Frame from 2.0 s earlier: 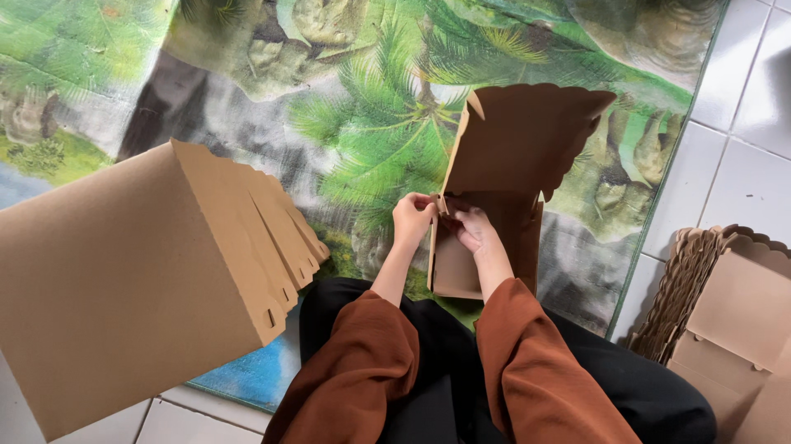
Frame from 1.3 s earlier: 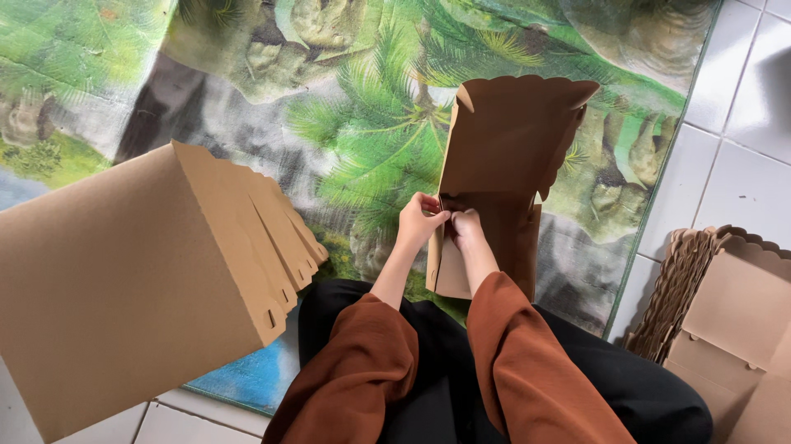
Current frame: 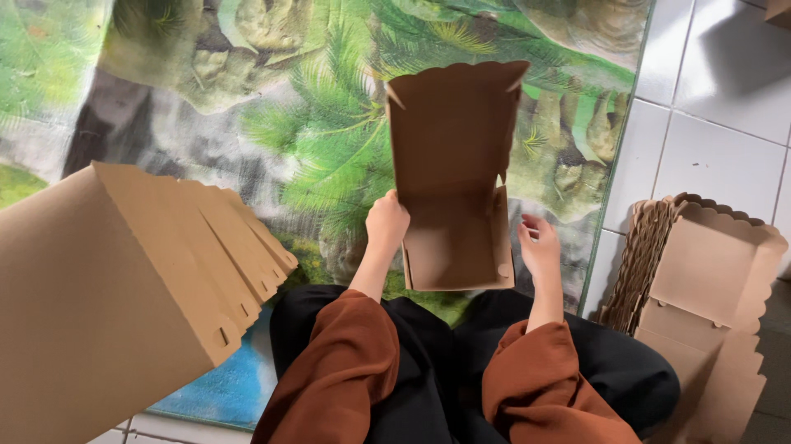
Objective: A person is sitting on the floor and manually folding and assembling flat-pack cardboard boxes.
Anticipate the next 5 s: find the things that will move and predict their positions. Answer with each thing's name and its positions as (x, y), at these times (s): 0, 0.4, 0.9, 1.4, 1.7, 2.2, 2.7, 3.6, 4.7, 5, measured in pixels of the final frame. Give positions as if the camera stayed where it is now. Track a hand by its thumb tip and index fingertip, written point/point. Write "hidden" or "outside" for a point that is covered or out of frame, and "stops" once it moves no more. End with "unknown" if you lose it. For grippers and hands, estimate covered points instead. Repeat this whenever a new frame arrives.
brown cardboard box with scalloped lid: (454, 183) (456, 183) (449, 187) (450, 184) (449, 180) (448, 178) (438, 181) (434, 193) (448, 209) (448, 201)
left hand: (397, 207)/(397, 203) (405, 201)/(400, 193) (465, 211)/(465, 200) (487, 216)/(484, 213) (484, 219)/(483, 217) (483, 219)/(484, 216) (486, 225)/(483, 222) (473, 211)/(475, 211) (389, 224)/(387, 222) (400, 218)/(379, 215)
right hand: (519, 225)/(523, 216) (501, 218)/(506, 220) (500, 218)/(498, 223) (501, 222)/(497, 228) (499, 219)/(500, 228) (499, 217)/(501, 225) (485, 215)/(484, 222) (487, 213)/(490, 217) (487, 226)/(487, 230) (488, 221)/(489, 230)

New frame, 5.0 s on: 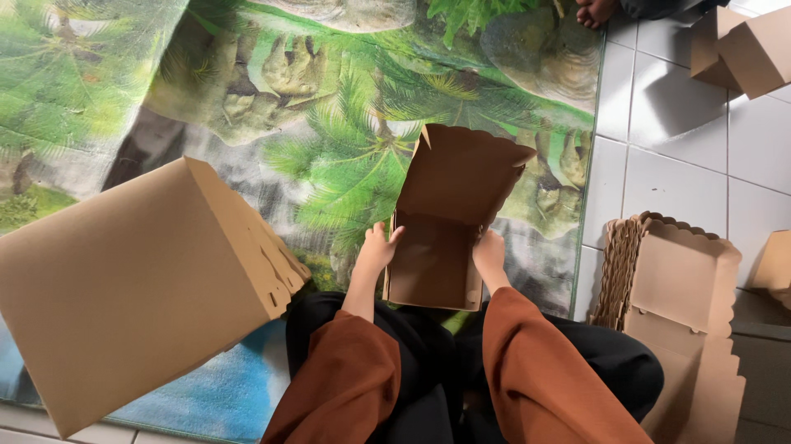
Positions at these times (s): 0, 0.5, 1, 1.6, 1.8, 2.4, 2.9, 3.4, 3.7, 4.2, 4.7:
brown cardboard box with scalloped lid: (446, 217) (449, 223) (454, 225) (467, 268) (468, 268) (471, 267) (503, 293) (510, 284) (514, 282) (513, 271) (517, 273)
left hand: (406, 228)/(385, 229) (408, 264)/(383, 234) (396, 256)/(389, 241) (435, 291)/(411, 259) (434, 296)/(415, 279) (416, 291)/(420, 289) (458, 311)/(465, 314) (465, 308)/(473, 308) (470, 305)/(478, 304) (482, 306)/(489, 305) (489, 305)/(491, 304)
right hand: (481, 237)/(483, 245) (481, 220)/(520, 203) (515, 175)/(528, 148) (544, 239)/(530, 229) (539, 259)/(529, 253) (543, 272)/(531, 254) (509, 339)/(515, 334) (495, 315)/(496, 315) (496, 311)/(494, 311) stops

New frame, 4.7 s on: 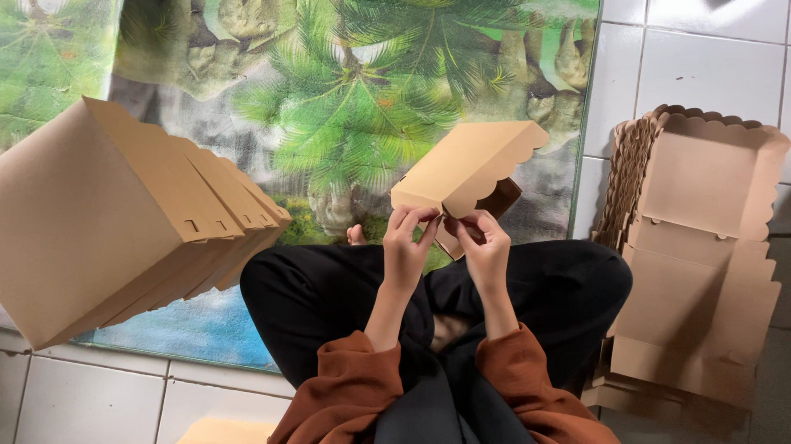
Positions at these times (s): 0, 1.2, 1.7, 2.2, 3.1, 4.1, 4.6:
right hand: (453, 221)/(453, 221) (451, 217)/(449, 214) (447, 221)/(447, 229) (448, 222)/(452, 224) (454, 225)/(455, 228) (435, 232)/(448, 222) (437, 236)/(454, 221)

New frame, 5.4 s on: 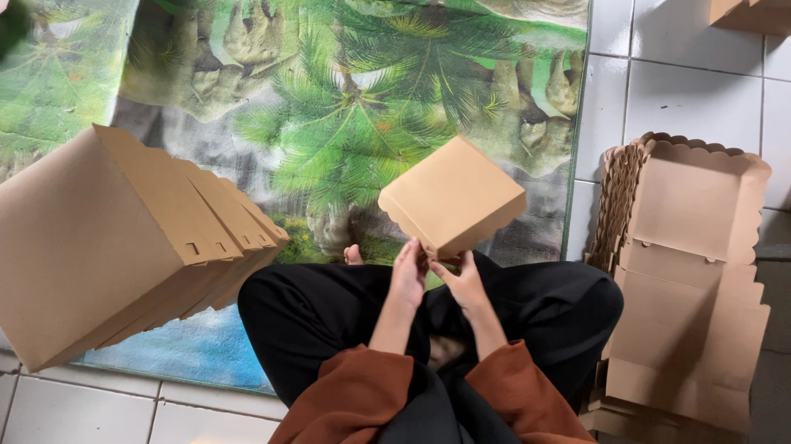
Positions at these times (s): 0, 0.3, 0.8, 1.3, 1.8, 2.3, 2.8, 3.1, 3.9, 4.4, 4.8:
brown cardboard box with scalloped lid: (452, 199) (411, 223) (419, 217) (434, 198) (436, 187) (429, 186) stops
left hand: (418, 237)/(423, 240) (349, 203)/(357, 211) (357, 205)/(364, 208) (442, 233)/(436, 220) (470, 220)/(466, 224) (467, 222)/(461, 222) (472, 222)/(465, 224) (478, 224)/(471, 225) (475, 227)/(470, 232) (472, 231)/(467, 235) (469, 235)/(466, 236)
right hand: (432, 264)/(451, 244) (499, 234)/(496, 228) (476, 242)/(471, 234) (484, 214)/(480, 214) (473, 235)/(497, 232) (482, 214)/(484, 211) (485, 216)/(485, 214) (488, 217)/(488, 215) (484, 223)/(486, 220) (476, 231)/(481, 231) (478, 236)/(477, 229)

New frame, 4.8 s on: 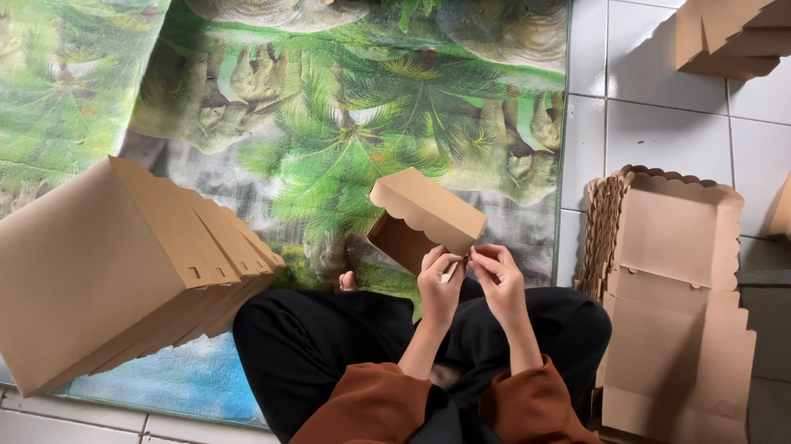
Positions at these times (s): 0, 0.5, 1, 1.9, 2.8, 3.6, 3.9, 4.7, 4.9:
left hand: (464, 260)/(461, 261) (468, 263)/(460, 256) (465, 260)/(459, 265) (422, 278)/(405, 264) (367, 221)/(369, 227) (369, 224)/(365, 224) stops
right hand: (473, 261)/(471, 254) (479, 279)/(468, 252) (474, 271)/(479, 258) (455, 277)/(463, 272) (435, 283)/(436, 249) (437, 271)/(439, 245) stops

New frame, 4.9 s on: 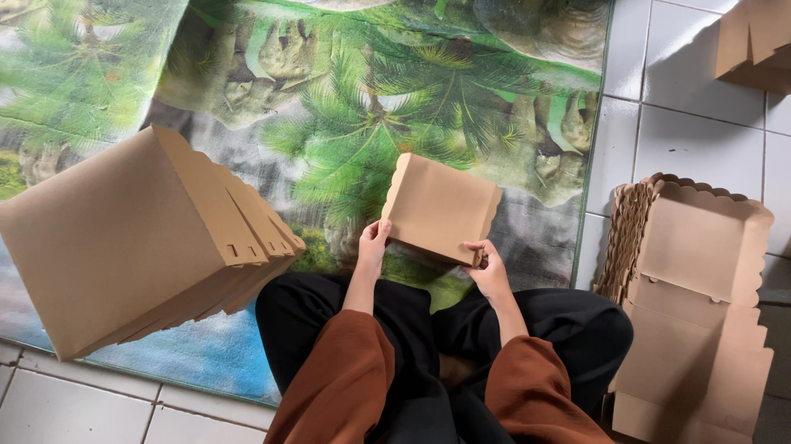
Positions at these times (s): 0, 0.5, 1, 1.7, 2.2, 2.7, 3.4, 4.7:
brown cardboard box with scalloped lid: (441, 210) (441, 210) (442, 209) (433, 195) (432, 192) (433, 193) (433, 196) (434, 190)
left hand: (390, 219)/(383, 219) (389, 219)/(383, 219) (390, 218)/(383, 218) (386, 214)/(381, 215) (385, 213)/(382, 215) (391, 214)/(384, 216) (385, 201)/(372, 187) (400, 169)/(390, 154)
right hand: (460, 270)/(466, 243) (459, 272)/(466, 250) (448, 270)/(470, 251) (457, 247)/(470, 233) (459, 244)/(468, 221) (467, 241)/(472, 221) (485, 228)/(488, 204) (441, 224)/(476, 195)

